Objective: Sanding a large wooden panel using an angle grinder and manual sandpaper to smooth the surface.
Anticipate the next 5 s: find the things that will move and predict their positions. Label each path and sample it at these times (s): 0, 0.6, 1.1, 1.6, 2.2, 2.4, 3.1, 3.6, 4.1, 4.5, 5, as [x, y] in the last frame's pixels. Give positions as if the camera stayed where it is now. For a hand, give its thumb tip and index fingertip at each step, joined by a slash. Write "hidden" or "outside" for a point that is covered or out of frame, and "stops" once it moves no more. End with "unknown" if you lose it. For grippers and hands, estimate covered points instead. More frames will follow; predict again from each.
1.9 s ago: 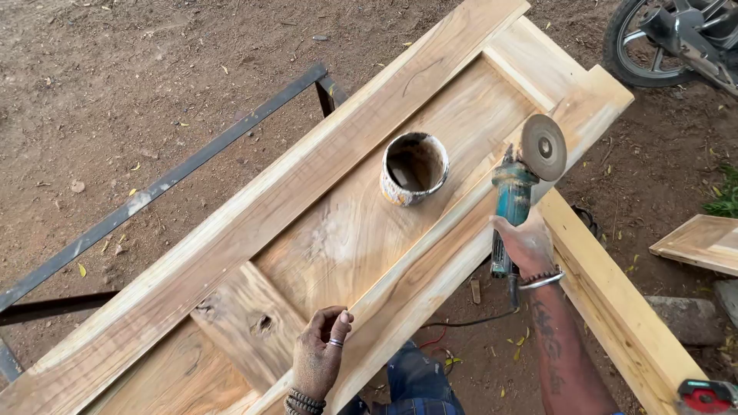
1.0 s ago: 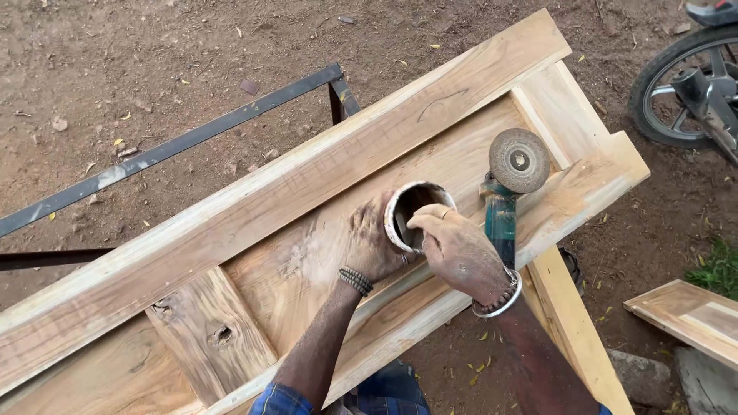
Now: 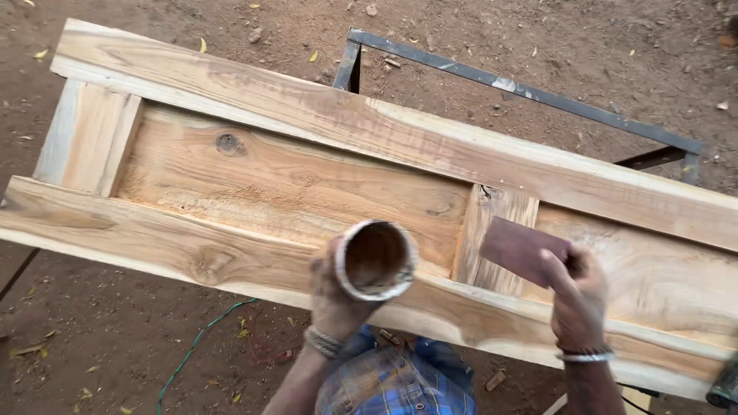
paint-stained white can: [374, 262] [176, 229] [185, 236] [195, 238] [194, 237] [199, 239] [193, 242] [139, 292] [193, 348] [176, 341] [118, 289]
flat reddish-brown scraper card: [525, 251] [441, 177] [448, 193] [462, 216] [458, 248] [458, 244] [346, 210] [173, 160] [121, 166] [222, 195] [250, 182]
left hand: [399, 298]/[340, 240] [254, 262]/[191, 231] [261, 268]/[210, 232] [263, 267]/[214, 234] [259, 266]/[210, 232] [264, 268]/[211, 234] [257, 269]/[209, 237] [225, 298]/[178, 286] [284, 369]/[240, 371] [278, 373]/[234, 373] [207, 313]/[161, 308]
right hand: [547, 256]/[556, 249] [441, 185]/[447, 179] [450, 206]/[458, 198] [465, 226]/[472, 226] [458, 250]/[473, 247] [455, 252]/[464, 253] [346, 219]/[355, 224] [193, 159]/[172, 161] [127, 157]/[126, 165] [225, 187]/[224, 193] [266, 185]/[249, 195]

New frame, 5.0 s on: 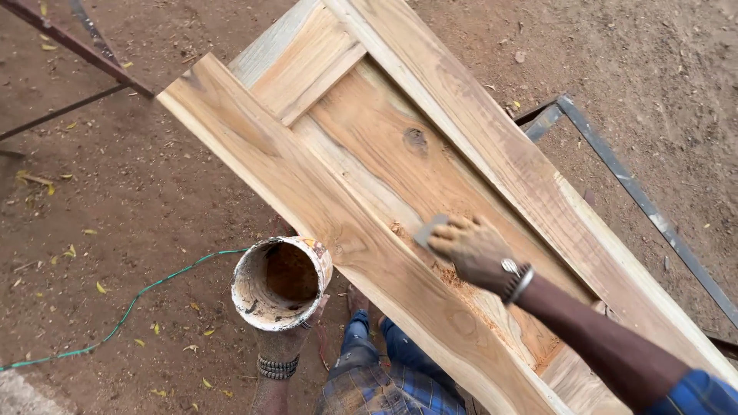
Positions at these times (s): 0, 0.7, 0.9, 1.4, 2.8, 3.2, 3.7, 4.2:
paint-stained white can: [281, 281] [355, 208] [393, 161] [414, 141] stops
flat reddish-brown scraper card: [434, 233] [467, 237] [491, 246] [618, 345] [581, 356] [485, 295] [498, 329] [408, 224]
left hand: [326, 334]/[282, 299] [384, 235]/[328, 184] [410, 195]/[378, 143] [408, 195]/[356, 136] [383, 214]/[368, 190] [378, 211]/[367, 189] [377, 209]/[367, 189] [358, 201]/[358, 184]
right hand: [451, 248]/[423, 242] [481, 249]/[468, 244] [501, 259]/[485, 244] [622, 346]/[617, 341] [578, 364]/[576, 370] [494, 310]/[492, 301] [512, 323]/[499, 313] [420, 233]/[406, 227]

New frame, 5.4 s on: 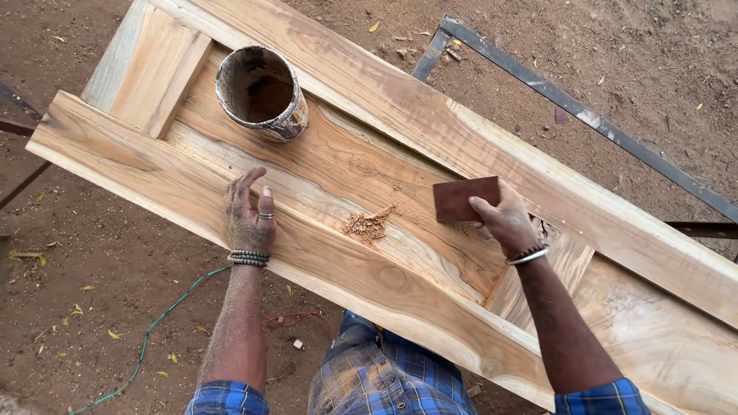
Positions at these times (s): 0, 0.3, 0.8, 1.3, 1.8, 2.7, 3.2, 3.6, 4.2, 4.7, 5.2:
paint-stained white can: [262, 93] [262, 93] [262, 93] [262, 93] [262, 93] [262, 93] [262, 93] [262, 93] [262, 93] [263, 97] [356, 194]
flat reddish-brown scraper card: [466, 199] [392, 206] [365, 209] [374, 199] [302, 48] [361, 217] [399, 223] [389, 219] [257, 42] [280, 85] [425, 251]
left hand: [268, 187]/[261, 170] [266, 186]/[261, 172] [268, 186]/[264, 171] [262, 185]/[260, 169] [255, 185]/[257, 170] [254, 185]/[259, 173] [258, 182]/[260, 168] [256, 180]/[259, 168] [253, 181]/[256, 168] [273, 149]/[235, 112] [337, 242]/[331, 219]
right hand: [471, 199]/[479, 189] [402, 203]/[410, 189] [370, 203]/[367, 188] [380, 188]/[378, 183] [307, 32]/[315, 24] [371, 216]/[363, 212] [408, 217]/[414, 207] [395, 209]/[393, 200] [274, 39]/[267, 25] [310, 109]/[315, 97] [434, 270]/[476, 266]

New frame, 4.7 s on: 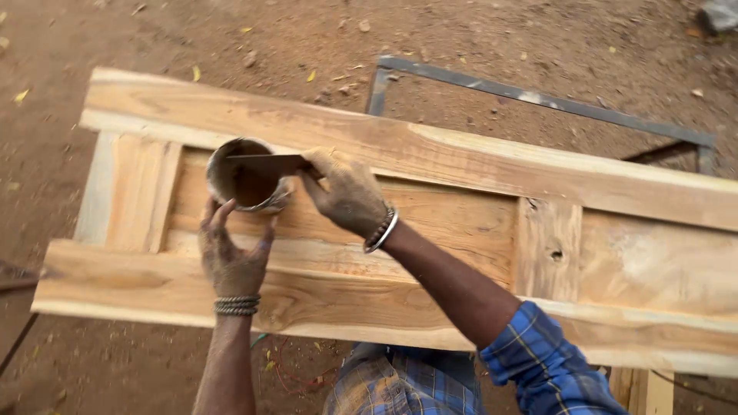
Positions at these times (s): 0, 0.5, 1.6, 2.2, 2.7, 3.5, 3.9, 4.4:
teal angle grinder with sanding disc: hidden outside outside outside outside [590, 322] [601, 328] [528, 358]
paint-stained white can: [248, 175] [364, 234] [654, 315] [689, 274] stops
flat reddish-brown scraper card: [268, 165] [449, 267] outside outside outside outside [730, 242] [711, 243]
left hand: [273, 220]/[230, 200] [361, 284]/[351, 265] [623, 335]/[632, 316] [701, 367]/[708, 331] [706, 334]/[692, 293] [543, 345]/[548, 302] [559, 351]/[551, 306] [494, 360]/[494, 337]
right hand: [301, 176]/[302, 164] [462, 281]/[497, 264] outside outside outside outside [730, 248]/[728, 245] [717, 256]/[713, 238]

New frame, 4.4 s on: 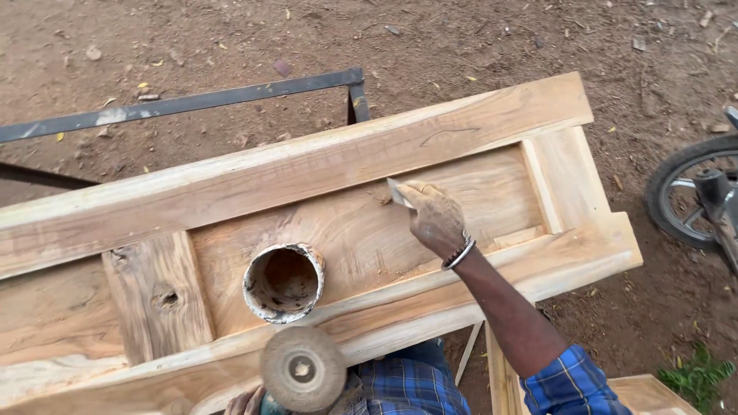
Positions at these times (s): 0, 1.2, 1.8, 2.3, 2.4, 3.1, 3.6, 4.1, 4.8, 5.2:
teal angle grinder with sanding disc: [292, 386] [143, 348] stops
paint-stained white can: [284, 282] [284, 282] [283, 256] [215, 180] stops
flat reddish-brown scraper card: [400, 193] [384, 214] [479, 158] [487, 160] [442, 170] [319, 220] [224, 298] [279, 323] [390, 239] [493, 217]
left hand: [281, 392]/[268, 371] [226, 364]/[156, 368] [305, 302]/[272, 282] [240, 218]/[203, 209] [241, 211]/[206, 199] [287, 304]/[263, 283] [280, 354]/[284, 355] [280, 356]/[284, 358] [277, 351]/[284, 354] [280, 342]/[288, 344]
right hand: [413, 204]/[401, 186] [404, 211]/[383, 205] [484, 161]/[474, 157] [490, 169]/[486, 154] [447, 175]/[444, 171] [334, 227]/[322, 210] [242, 290]/[229, 292] [290, 314]/[278, 321] [403, 243]/[398, 222] [499, 218]/[507, 194]

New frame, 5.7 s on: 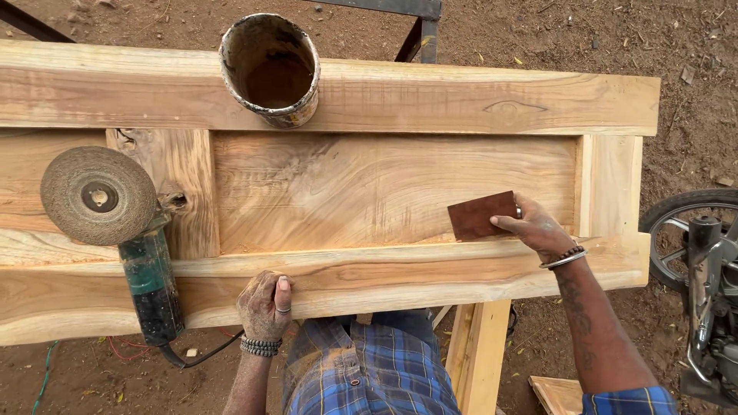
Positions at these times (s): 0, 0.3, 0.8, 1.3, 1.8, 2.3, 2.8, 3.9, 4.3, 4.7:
teal angle grinder with sanding disc: [134, 243] [134, 243] [134, 243] [134, 243] [134, 243] [134, 243] [134, 243] [374, 332] [384, 249] [382, 216]
paint-stained white can: [271, 70] [271, 70] [271, 70] [271, 70] [271, 70] [271, 70] [283, 80] [394, 393] [345, 387] [349, 376]
flat reddish-brown scraper card: [482, 216] [446, 222] [430, 222] [385, 217] [394, 219] [311, 30] [301, 63] [400, 399] [348, 399] [344, 385]
left hand: [282, 277]/[288, 284] [284, 277]/[289, 285] [285, 282]/[289, 287] [289, 282]/[290, 289] [289, 282]/[291, 286] [284, 287]/[285, 293] [248, 296]/[240, 295] [362, 365]/[357, 327] [376, 268]/[370, 253] [377, 241]/[365, 224]
right hand: [493, 219]/[492, 204] [455, 225]/[457, 210] [438, 223]/[440, 210] [393, 210]/[386, 184] [398, 208]/[392, 182] [332, 21]/outside [318, 73]/[334, 75] [394, 409]/[392, 412] [341, 397]/[334, 397] [343, 388]/[337, 388]

